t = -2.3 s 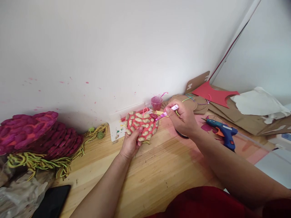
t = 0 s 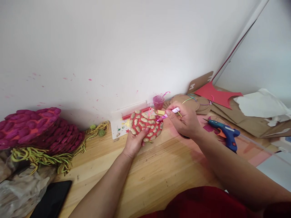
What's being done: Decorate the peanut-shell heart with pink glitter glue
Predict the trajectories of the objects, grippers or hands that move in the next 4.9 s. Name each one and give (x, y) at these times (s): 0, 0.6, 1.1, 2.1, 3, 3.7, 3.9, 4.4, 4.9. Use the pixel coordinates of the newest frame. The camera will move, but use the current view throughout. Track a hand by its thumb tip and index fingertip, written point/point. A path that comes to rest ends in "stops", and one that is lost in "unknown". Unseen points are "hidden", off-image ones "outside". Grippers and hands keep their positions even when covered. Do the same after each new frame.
pink and white brush: (168, 114) (169, 113) (168, 114) (169, 112) (165, 116) (163, 119) stops
left hand: (149, 128)/(145, 132) (148, 127)/(145, 131) (149, 128)/(145, 131) (146, 126)/(142, 129) (148, 126)/(146, 129) (147, 126)/(146, 122) stops
right hand: (167, 111)/(169, 115) (168, 110)/(169, 114) (167, 111)/(169, 115) (169, 107)/(170, 110) (164, 114)/(164, 116) (160, 118)/(162, 120) stops

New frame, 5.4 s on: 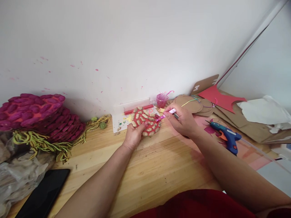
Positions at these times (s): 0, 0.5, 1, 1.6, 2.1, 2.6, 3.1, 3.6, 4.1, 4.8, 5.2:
pink and white brush: (166, 114) (166, 114) (167, 114) (167, 113) (167, 113) (165, 116) (165, 117) (165, 117) (162, 117) stops
right hand: (165, 113)/(167, 115) (166, 112)/(167, 114) (167, 110)/(168, 113) (167, 110)/(168, 113) (167, 111)/(168, 114) (162, 116)/(164, 118) (163, 116)/(165, 118) (162, 118)/(163, 119) (161, 118)/(160, 117) (158, 118)/(160, 119) (158, 119)/(158, 120)

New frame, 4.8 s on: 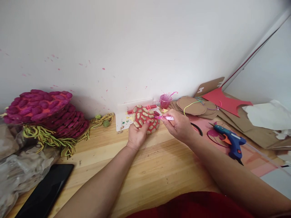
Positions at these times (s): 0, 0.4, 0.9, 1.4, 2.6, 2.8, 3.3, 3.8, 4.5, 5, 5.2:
pink and white brush: (164, 117) (164, 119) (163, 120) (163, 120) (163, 120) (162, 120) (165, 117) (183, 101) (169, 97) (169, 95) (171, 95)
right hand: (162, 119)/(163, 119) (161, 120)/(162, 120) (160, 120)/(161, 122) (160, 121)/(160, 122) (160, 121)/(160, 122) (159, 121)/(160, 122) (163, 117)/(164, 118) (183, 96)/(184, 99) (166, 95)/(167, 96) (166, 94)/(167, 96) (168, 94)/(169, 97)

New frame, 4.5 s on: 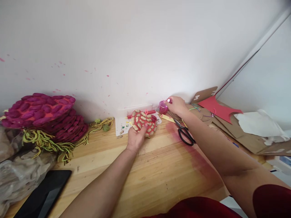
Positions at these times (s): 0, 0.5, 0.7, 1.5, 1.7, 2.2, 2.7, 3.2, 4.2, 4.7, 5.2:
pink and white brush: (167, 103) (168, 101) (170, 102) (162, 124) (162, 125) (161, 127) (161, 128) (160, 128) (160, 132) (160, 133) (163, 126)
left hand: (148, 123)/(147, 122) (147, 124)/(147, 122) (148, 123)/(147, 122) (148, 124)/(147, 121) (148, 125)/(148, 122) (150, 127)/(150, 124) stops
right hand: (165, 102)/(166, 102) (165, 101)/(166, 103) (167, 101)/(168, 103) (160, 124)/(162, 124) (159, 125)/(160, 125) (158, 127)/(159, 129) (158, 128)/(159, 129) (158, 129)/(159, 129) (157, 133)/(159, 135) (157, 133)/(158, 134) (161, 126)/(163, 128)

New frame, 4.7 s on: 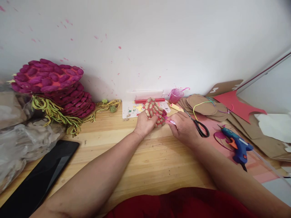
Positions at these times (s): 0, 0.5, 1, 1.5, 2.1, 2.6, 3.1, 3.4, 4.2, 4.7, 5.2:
pink and white brush: (170, 122) (174, 115) (173, 116) (180, 112) (186, 109) (186, 110) (186, 109) (185, 109) (179, 91) (184, 87) (184, 103)
left hand: (158, 115)/(161, 113) (160, 115)/(161, 113) (159, 115)/(162, 112) (160, 113)/(160, 112) (161, 112)/(159, 112) (162, 112)/(159, 112) (160, 112)/(158, 112) (160, 112)/(158, 111) (158, 109)/(156, 108) stops
right hand: (167, 121)/(167, 122) (172, 114)/(173, 116) (171, 116)/(172, 117) (179, 110)/(181, 113) (186, 107)/(188, 109) (186, 107)/(188, 110) (186, 108)/(187, 110) (186, 107)/(187, 109) (177, 91)/(179, 93) (183, 84)/(183, 88) (186, 100)/(184, 103)

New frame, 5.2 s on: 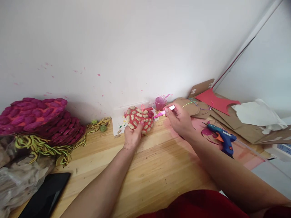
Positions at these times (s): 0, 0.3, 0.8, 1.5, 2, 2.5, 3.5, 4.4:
pink and white brush: (165, 111) (163, 115) (165, 113) (164, 116) stops
right hand: (165, 108)/(165, 111) (164, 112)/(164, 114) (167, 110)/(166, 112) (165, 113)/(164, 115) (165, 113)/(164, 115) (165, 115)/(164, 116) stops

